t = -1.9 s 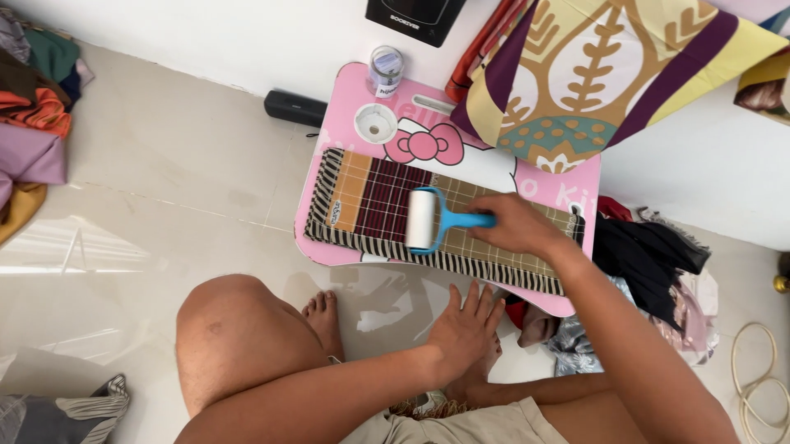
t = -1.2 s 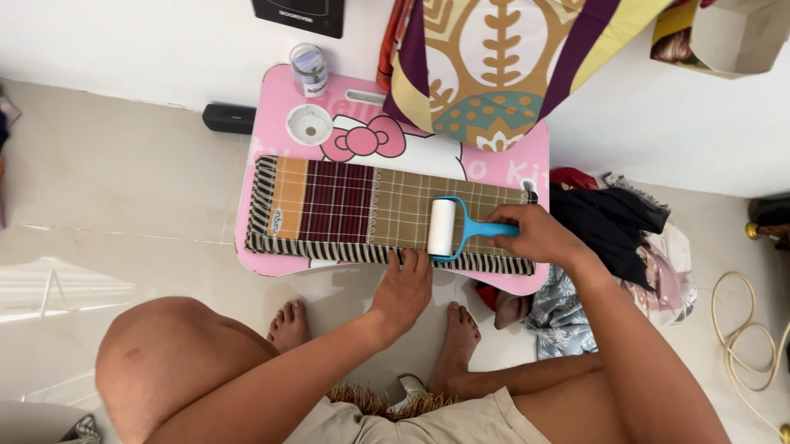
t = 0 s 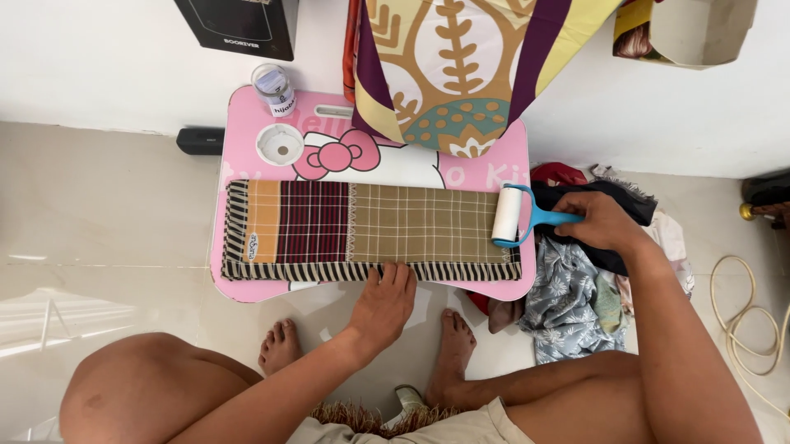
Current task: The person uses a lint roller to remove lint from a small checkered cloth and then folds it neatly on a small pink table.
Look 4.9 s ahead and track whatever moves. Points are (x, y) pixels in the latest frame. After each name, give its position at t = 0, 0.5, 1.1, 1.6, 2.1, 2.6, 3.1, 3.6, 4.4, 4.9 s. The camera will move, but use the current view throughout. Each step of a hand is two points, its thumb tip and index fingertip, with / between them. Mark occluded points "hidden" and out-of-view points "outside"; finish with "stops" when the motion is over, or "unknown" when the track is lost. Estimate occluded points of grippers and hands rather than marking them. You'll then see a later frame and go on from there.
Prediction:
blue lint roller: (532, 216) (365, 202) (402, 212) (401, 228) (326, 234) (493, 246) (531, 233) (535, 221) (532, 252) (472, 215)
left hand: (399, 300)/(407, 273) (400, 311)/(417, 271) (386, 314)/(402, 277) (401, 356)/(421, 305) (413, 346)/(438, 306) (404, 306)/(418, 276) (406, 296)/(414, 272) (405, 296)/(415, 272) (408, 297)/(414, 273) (410, 305)/(419, 277)
right hand: (558, 229)/(553, 217) (391, 217)/(385, 198) (432, 224)/(424, 205) (426, 240)/(421, 224) (352, 242)/(353, 236) (521, 260)/(516, 245) (559, 243)/(552, 229) (560, 234)/(558, 218) (560, 263)/(551, 250) (499, 223)/(494, 210)

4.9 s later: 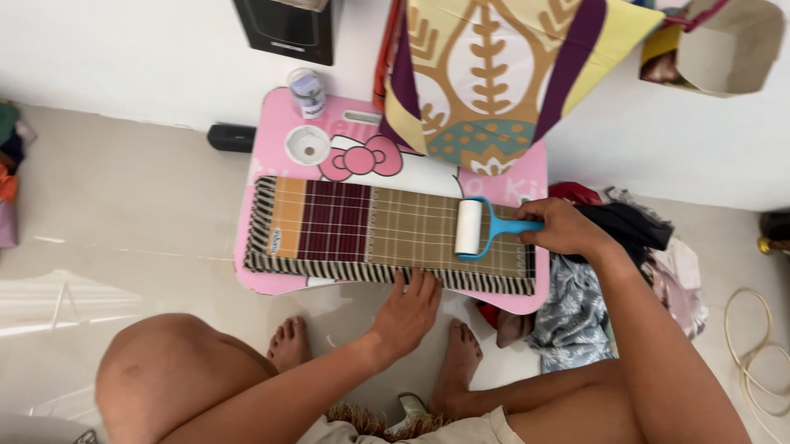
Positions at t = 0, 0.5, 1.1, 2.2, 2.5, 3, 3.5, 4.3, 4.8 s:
blue lint roller: (491, 227) (292, 206) (525, 267) (499, 265) (457, 226) (423, 227) (399, 274) (345, 214) (300, 237)
left hand: (425, 311)/(435, 283) (404, 307)/(412, 273) (387, 301)/(391, 277) (385, 302)/(389, 274) (384, 300)/(387, 276) (368, 302)/(370, 277) (342, 263)/(320, 230) (239, 175)/(154, 114) (234, 163)/(145, 103)
right hand: (517, 236)/(513, 223) (318, 217)/(308, 203) (543, 290)/(547, 275) (501, 289)/(508, 271) (460, 250)/(466, 232) (421, 255)/(430, 237) (393, 300)/(407, 284) (332, 239)/(349, 223) (289, 268)/(305, 255)

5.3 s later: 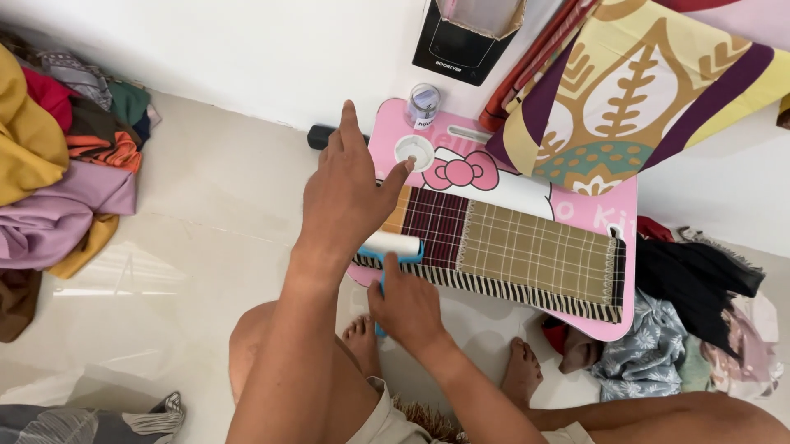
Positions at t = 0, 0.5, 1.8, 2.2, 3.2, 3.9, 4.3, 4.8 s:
blue lint roller: (388, 259) (385, 258) (787, 248) outside outside stops
checkered cloth with striped edges: (481, 248) (481, 248) (481, 248) (481, 248) (481, 248) (481, 248) (481, 248) (530, 262)
left hand: (410, 167)/(345, 111) (411, 175)/(361, 130) (464, 260)/(457, 220) (469, 270)/(463, 230) (364, 226)/(339, 217) (365, 244)/(345, 236) (370, 245)/(350, 239) (453, 250)/(452, 244)
right hand: (376, 285)/(388, 269) (372, 281)/(386, 257) outside outside outside (541, 330)/(569, 273) (546, 329)/(588, 272) (447, 208)/(445, 206)

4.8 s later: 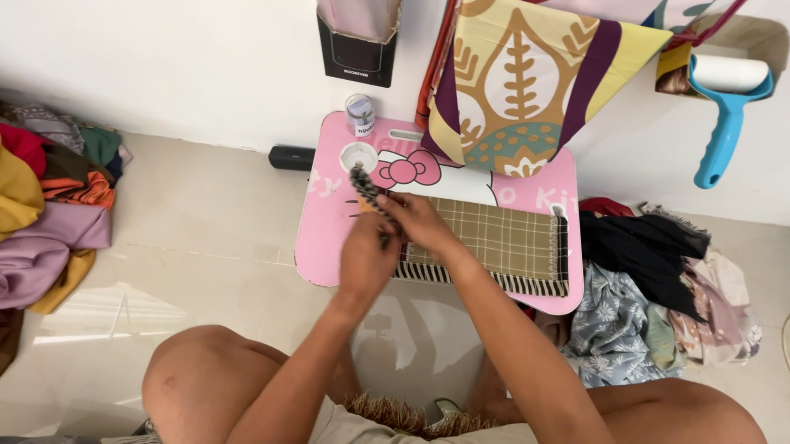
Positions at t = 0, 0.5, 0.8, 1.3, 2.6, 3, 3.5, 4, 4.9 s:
checkered cloth with striped edges: (463, 241) (464, 234) (471, 237) (449, 224) (451, 233) (450, 234) (451, 234) stops
left hand: (390, 238)/(388, 231) (468, 319)/(474, 278) (456, 302)/(454, 252) (418, 297)/(416, 267) (411, 292)/(420, 275) (409, 293)/(419, 275) (415, 295)/(420, 272) (412, 294)/(425, 268) (435, 251)/(424, 217)
right hand: (378, 199)/(385, 200) (441, 196)/(438, 195) (434, 182)/(437, 191) (482, 210)/(479, 199) (505, 245)/(501, 219) (499, 256)/(502, 227) (501, 260)/(502, 232) (501, 262)/(509, 221) (502, 261)/(510, 220)

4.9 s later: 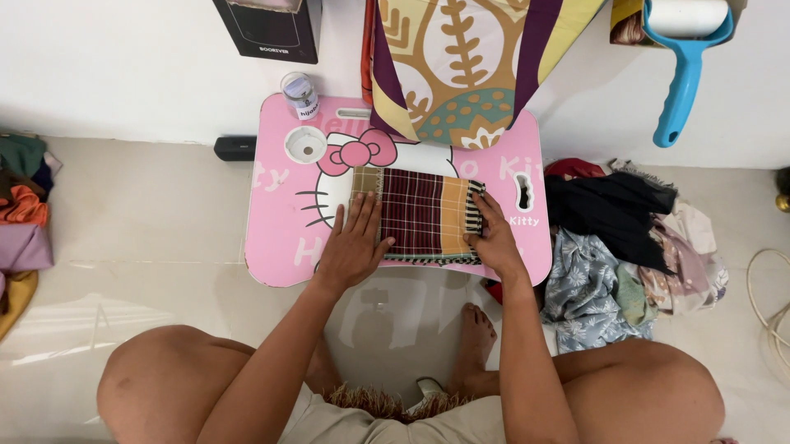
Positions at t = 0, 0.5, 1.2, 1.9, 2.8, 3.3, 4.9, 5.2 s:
blue lint roller: (689, 49) (689, 49) (689, 49) (689, 49) (689, 49) (689, 49) (691, 45) (746, 43)
left hand: (394, 238)/(381, 202) (400, 239)/(386, 202) (400, 244)/(386, 206) (401, 244)/(386, 206) (393, 238)/(372, 202) (391, 248)/(354, 220) (428, 302)/(415, 293) (429, 281)/(425, 279)
right hand: (466, 240)/(472, 196) (475, 243)/(481, 198) (426, 235)/(453, 197) (427, 212)/(453, 191) (401, 213)/(403, 184) (408, 253)/(411, 220) (663, 97)/(696, 73) (704, 110)/(745, 87)

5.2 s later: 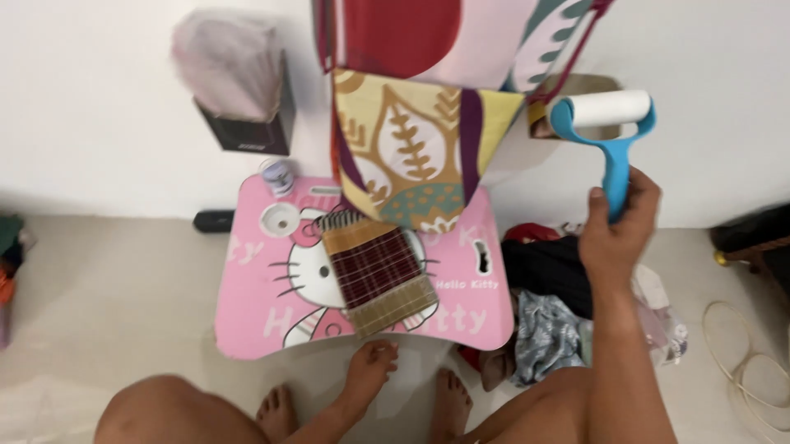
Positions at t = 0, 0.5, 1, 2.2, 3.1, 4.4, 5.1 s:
blue lint roller: (614, 143) (379, 323) (345, 250) (344, 255) (372, 236) (385, 269) (396, 262)
checkered cloth with striped edges: (377, 271) (377, 271) (369, 268) (349, 275) (335, 268) (328, 272) (330, 275)
left hand: (393, 346)/(391, 344) (361, 335)/(374, 343) (363, 331)/(374, 342) (397, 365)/(397, 381) (381, 350)/(376, 321) (381, 354)/(380, 325) (377, 354)/(379, 335)
right hand: (597, 191)/(622, 174) (395, 351)/(395, 319) (359, 271)/(357, 250) (355, 275)/(357, 253) (392, 249)/(382, 230) (409, 280)/(390, 264) (425, 273)/(404, 257)

